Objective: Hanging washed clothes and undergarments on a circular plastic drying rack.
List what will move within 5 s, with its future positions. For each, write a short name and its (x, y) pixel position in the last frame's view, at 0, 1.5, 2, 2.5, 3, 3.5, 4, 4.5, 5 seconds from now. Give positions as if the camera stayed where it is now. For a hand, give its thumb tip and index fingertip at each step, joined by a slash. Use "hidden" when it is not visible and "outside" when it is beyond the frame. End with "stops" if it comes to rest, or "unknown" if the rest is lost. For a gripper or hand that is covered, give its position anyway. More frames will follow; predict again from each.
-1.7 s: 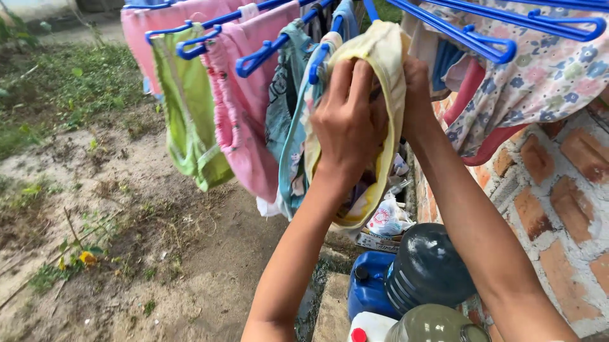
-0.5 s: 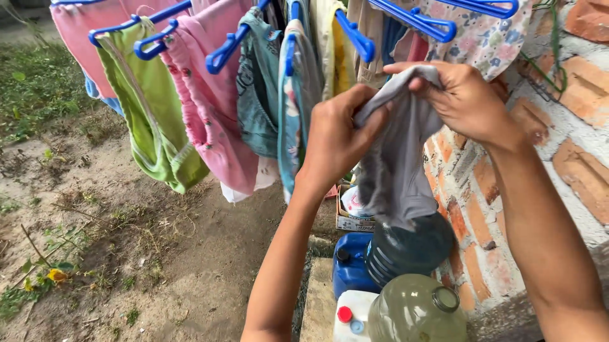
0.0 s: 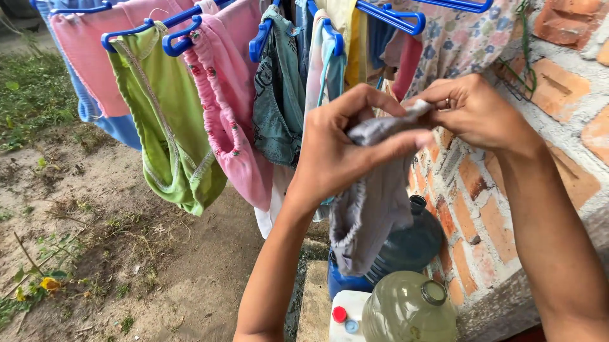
grey underwear: (371, 185) (365, 114) (330, 98) (343, 83) (329, 56) (336, 101) (341, 101) (340, 95) (366, 99)
left hand: (417, 141)/(396, 110) (342, 125)/(334, 100) (311, 112)/(290, 87) (322, 90)/(311, 49) (332, 62)/(312, 50) (328, 55)/(326, 36) (337, 50)/(330, 31) (335, 43)/(329, 27) (333, 52)/(333, 17)
right hand: (426, 120)/(408, 111) (357, 41)/(359, 30) (331, 7)/(327, 15) (314, 9)/(315, 7) (306, 15)/(319, 11) (343, 55)/(326, 42) (357, 52)/(344, 51) (359, 82)/(357, 81) (422, 44)/(417, 59)

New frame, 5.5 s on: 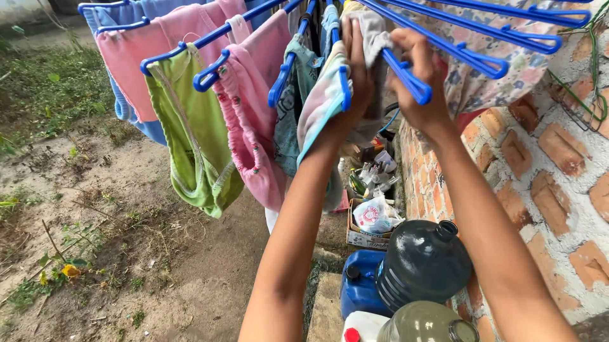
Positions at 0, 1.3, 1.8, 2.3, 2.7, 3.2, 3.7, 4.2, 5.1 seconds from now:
grey underwear: (373, 66) hidden hidden hidden hidden hidden (375, 113) stops
pale pink underwear: hidden outside outside outside outside outside (445, 303) (433, 266) (433, 65)
left hand: (371, 66)/(362, 25) outside outside outside outside outside (463, 290)/(478, 292) (434, 237)/(466, 253) (453, 106)/(452, 79)
right hand: (398, 68)/(397, 38) outside outside outside outside outside outside/(515, 335) (466, 242)/(457, 229) (433, 27)/(431, 41)

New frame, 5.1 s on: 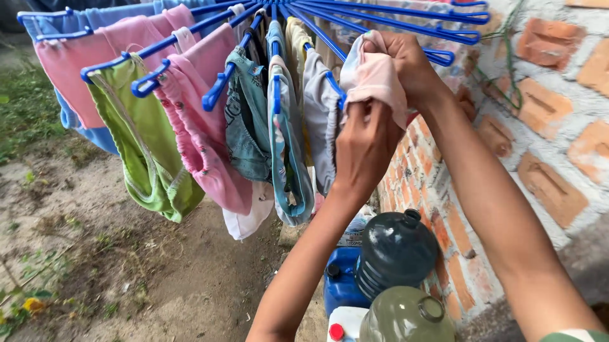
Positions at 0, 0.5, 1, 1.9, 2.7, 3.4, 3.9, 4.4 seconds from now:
pale pink underwear: (373, 81) (326, 66) (314, 41) hidden hidden hidden hidden hidden
bright pink and white underwear with green trim: outside outside outside outside outside outside outside (405, 230)
left hand: (391, 120)/(385, 96) (363, 88)/(344, 67) (347, 102)/(333, 76) outside outside outside (482, 336)/(477, 318) (383, 221)/(393, 182)
right hand: (362, 49)/(364, 61) (317, 36)/(321, 36) outside outside outside outside (548, 327)/(545, 320) (443, 214)/(424, 160)

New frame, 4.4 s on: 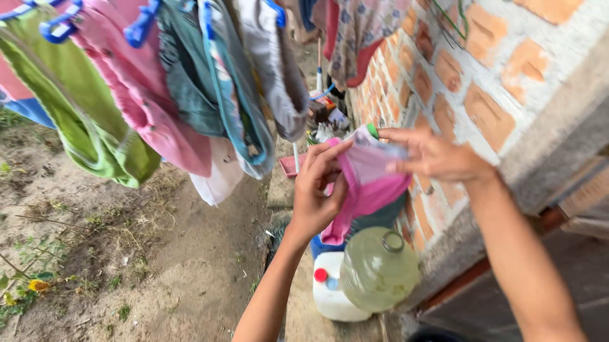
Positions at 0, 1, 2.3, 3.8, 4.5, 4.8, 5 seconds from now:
bright pink and white underwear with green trim: (366, 185) (303, 90) (280, 117) hidden hidden hidden hidden
light blue patterned baby shirt: hidden hidden hidden outside outside outside (501, 330)
left hand: (342, 179)/(348, 144) (285, 68)/(272, 66) (270, 58)/(254, 36) outside outside (476, 317)/(483, 315) (486, 265)/(487, 264)
right hand: (392, 167)/(377, 122) (254, 2)/(249, 13) (282, 95)/(276, 80) outside outside outside outside

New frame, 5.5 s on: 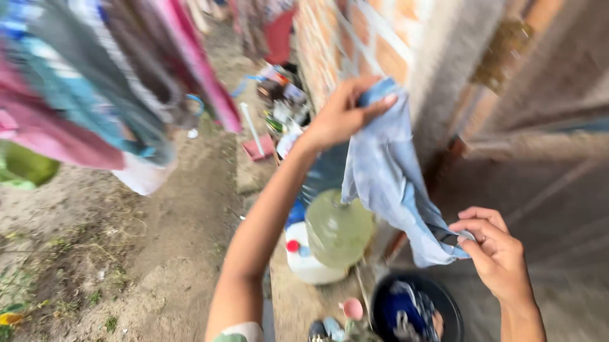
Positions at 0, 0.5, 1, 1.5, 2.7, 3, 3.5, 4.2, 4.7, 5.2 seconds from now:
light blue patterned baby shirt: (390, 171) (231, 69) outside outside outside outside outside hidden hidden hidden
off-white small garment: (418, 341) (418, 341) (418, 341) (418, 341) (418, 341) (418, 341) (418, 341) (418, 341) (418, 341) (403, 334)
left hand: (395, 102)/(395, 105) outside outside outside outside outside outside (343, 170)/(340, 142) (401, 322)/(395, 313) (383, 314)/(382, 298)
right hand: (461, 241)/(454, 232) (360, 130)/(360, 126) outside outside outside outside (218, 45)/(221, 47) (362, 182)/(361, 174) (439, 335)/(440, 334) (408, 335)/(415, 319)

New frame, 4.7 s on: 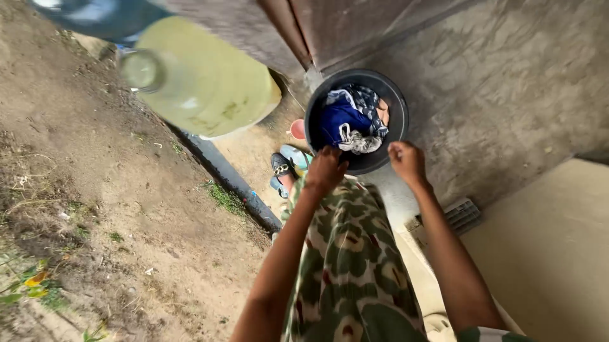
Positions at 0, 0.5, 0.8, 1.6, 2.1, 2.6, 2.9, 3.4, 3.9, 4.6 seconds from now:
off-white small garment: (360, 142) (362, 133) (385, 120) (377, 143) (369, 163) (369, 163) (369, 163) (369, 163) (369, 163) hidden
royal blue shorts: (343, 120) (343, 120) (350, 120) (383, 155) (293, 170) (1, 270) outside (17, 277) (93, 184) hidden
left hand: (347, 163)/(338, 154) (334, 135)/(327, 120) (332, 129)/(325, 125) (368, 198)/(372, 189) (225, 285)/(233, 214) outside unknown
right hand: (389, 146)/(390, 143) (363, 141)/(365, 123) (395, 126)/(400, 119) (408, 138)/(386, 127) (336, 145)/(327, 80) (41, 314)/outside unknown

